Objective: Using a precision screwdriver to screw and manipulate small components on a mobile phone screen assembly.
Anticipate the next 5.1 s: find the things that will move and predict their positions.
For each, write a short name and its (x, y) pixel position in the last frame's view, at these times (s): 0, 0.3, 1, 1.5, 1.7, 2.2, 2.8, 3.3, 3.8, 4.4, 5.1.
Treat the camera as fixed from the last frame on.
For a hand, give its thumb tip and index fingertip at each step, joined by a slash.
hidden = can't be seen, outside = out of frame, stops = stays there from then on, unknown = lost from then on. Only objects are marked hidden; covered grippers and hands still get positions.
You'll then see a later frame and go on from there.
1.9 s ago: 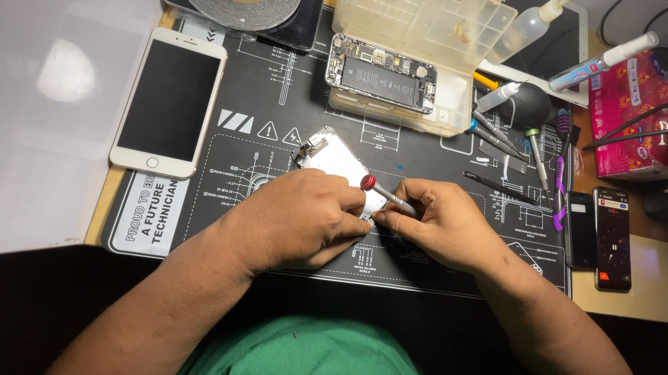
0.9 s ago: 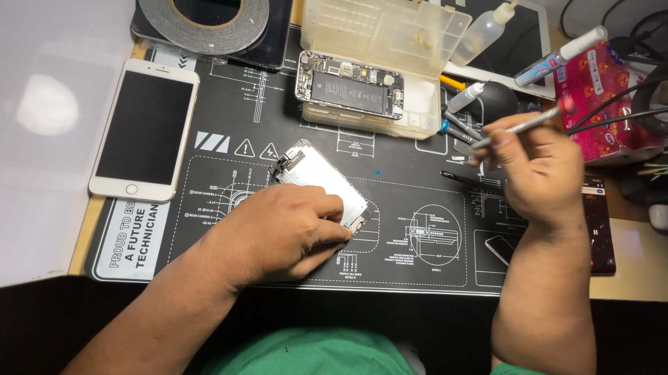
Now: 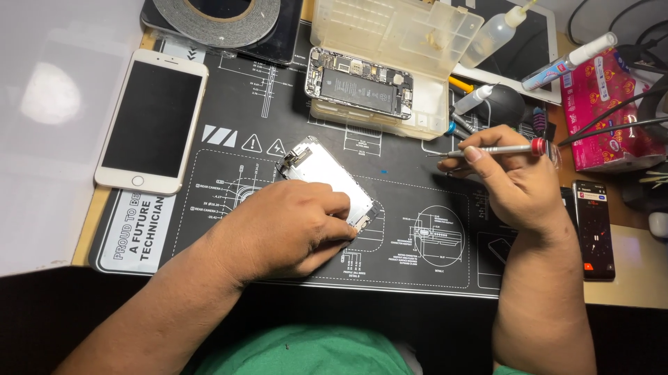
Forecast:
silver precision screwdriver with red cap: (499, 150) (487, 155) (416, 227) (411, 235) (411, 236) (402, 228) (388, 216) (386, 219) stops
right hand: (472, 151)/(463, 151) (469, 158)/(456, 159) (393, 236)/(379, 220) (394, 237)/(379, 229) (392, 241)/(379, 229) (375, 241)/(379, 224) (384, 242)/(396, 209) (395, 226)/(392, 200) (386, 238)/(390, 209) (374, 240)/(383, 209) (377, 228)/(383, 208)

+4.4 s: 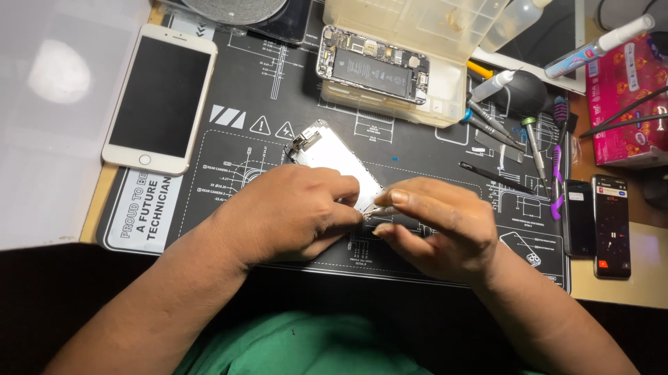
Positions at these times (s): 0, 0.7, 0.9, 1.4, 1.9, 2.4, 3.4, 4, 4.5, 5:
silver precision screwdriver with red cap: (392, 209) (393, 210) (396, 206) (412, 186) (472, 148) (505, 143) (560, 125) (562, 242) (478, 251) (465, 249)
phone screen assembly with metal backplate: (335, 167) (337, 168) (337, 169) (336, 166) (335, 166) (347, 172) (345, 188) (348, 182) (353, 200) (349, 200)
left hand: (348, 228)/(347, 228) (347, 226)/(344, 228) (347, 228)/(358, 227) (349, 225)/(349, 226) (365, 211)/(351, 209) (368, 207)/(362, 222) (327, 212)/(362, 156) (362, 196)/(325, 191) (356, 202)/(325, 217) (346, 192)/(321, 220)
right hand: (382, 229)/(394, 197) (386, 217)/(393, 196) (378, 218)/(395, 189) (396, 204)/(439, 150) (441, 165)/(530, 97) (463, 160)/(571, 90) (508, 136)/(660, 72) (508, 235)/(530, 214) (444, 240)/(449, 230) (429, 236)/(438, 225)

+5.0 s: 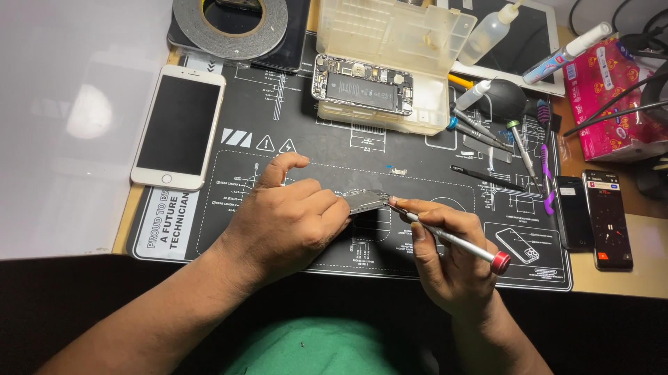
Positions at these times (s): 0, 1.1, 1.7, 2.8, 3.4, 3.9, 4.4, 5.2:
silver precision screwdriver with red cap: (450, 237) (428, 220) (423, 215) (491, 218) (490, 151) (486, 152) (503, 143) (489, 148)
phone screen assembly with metal backplate: (344, 202) (342, 203) (338, 203) (343, 210) (338, 215) (334, 218) (334, 214) (343, 215)
left hand: (341, 195)/(321, 221) (340, 196)/(318, 222) (330, 194)/(317, 224) (346, 205)/(319, 228) (322, 238)/(335, 195) (314, 238)/(325, 216) (314, 232)/(323, 213) (325, 231)/(343, 229)
right hand: (418, 229)/(424, 218) (408, 228)/(471, 227) (434, 234)/(469, 217) (472, 218)/(576, 211) (461, 152)/(471, 146) (459, 152)/(468, 147) (474, 142)/(487, 137) (460, 148)/(472, 143)

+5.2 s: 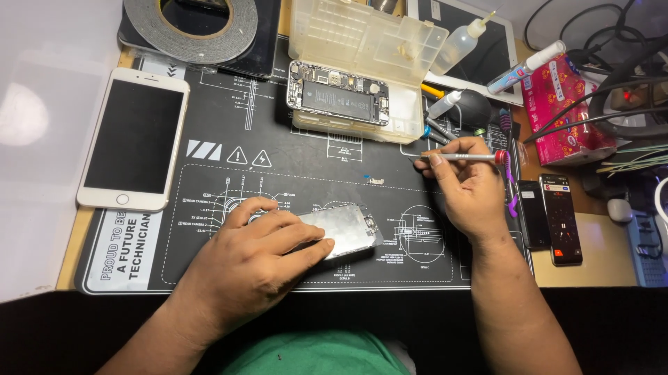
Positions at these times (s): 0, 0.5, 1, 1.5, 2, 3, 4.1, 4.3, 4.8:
silver precision screwdriver with red cap: (462, 157) (484, 157) (483, 165) (484, 167) (484, 168) (483, 170) (479, 171) stops
phone screen assembly with metal backplate: (326, 232) (325, 223) (347, 236) (347, 236) (347, 236) (340, 223) (327, 219) stops
small metal bracket: (376, 181) (376, 181) (378, 187) (379, 192) (381, 198) (380, 224) stops
left hand: (306, 249)/(326, 246) (309, 246)/(326, 237) (372, 172)/(367, 184) (381, 176)/(379, 183) (378, 204)/(367, 204) (368, 213)/(361, 217) (381, 232)/(377, 214) (375, 232)/(370, 226) (372, 234)/(376, 231)
right hand: (435, 157)/(446, 152) (457, 151)/(465, 156) (453, 157)/(461, 160) (454, 161)/(461, 162) (454, 161)/(461, 162) (454, 164)/(460, 165) (451, 166)/(457, 166) stops

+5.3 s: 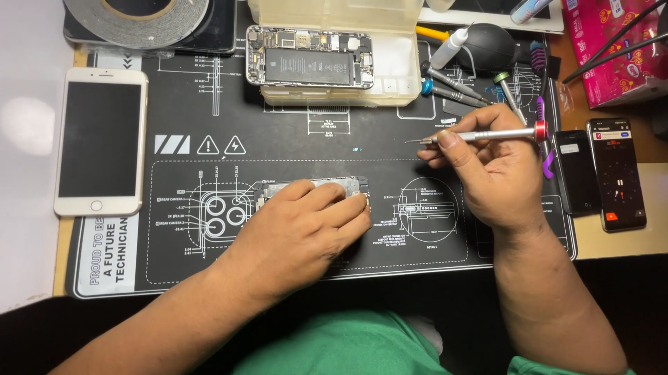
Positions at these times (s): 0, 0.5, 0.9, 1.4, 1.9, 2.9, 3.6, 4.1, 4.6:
silver precision screwdriver with red cap: (483, 135) (478, 142) (479, 143) (478, 147) (432, 186) (427, 184) (435, 189) (430, 191) (428, 195)
left hand: (333, 219)/(354, 221) (367, 218)/(360, 189) (369, 211)/(361, 192) (367, 208)/(353, 207) (352, 205)/(344, 215) (343, 210)/(344, 214) (353, 216)/(343, 218) (348, 207)/(335, 223) (334, 209)/(336, 222)
right hand: (443, 136)/(458, 133) (437, 142)/(449, 138) (436, 143)/(449, 139) (434, 152)/(446, 145) (394, 196)/(401, 188) (393, 194)/(406, 187) (399, 198)/(410, 187) (396, 200)/(406, 189) (397, 203)/(404, 194)

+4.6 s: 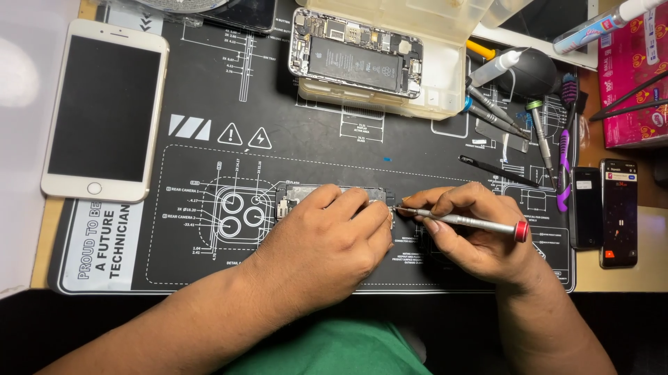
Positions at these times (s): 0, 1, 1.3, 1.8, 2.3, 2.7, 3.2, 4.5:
silver precision screwdriver with red cap: (464, 221) (462, 228) (461, 231) (462, 231) (463, 230) (451, 209) (437, 216) (434, 194)
left hand: (367, 224)/(364, 237) (386, 228)/(368, 234) (387, 229)/(368, 235) (389, 230)/(371, 232) (388, 230)/(371, 232) (387, 231)/(368, 235) (388, 245)/(370, 227) (387, 238)/(369, 239)
right hand: (428, 224)/(439, 216) (431, 229)/(431, 226) (431, 230)/(431, 231) (433, 230)/(433, 233) (434, 230)/(433, 230) (414, 221)/(422, 202) (414, 222)/(459, 197) (431, 204)/(477, 173)

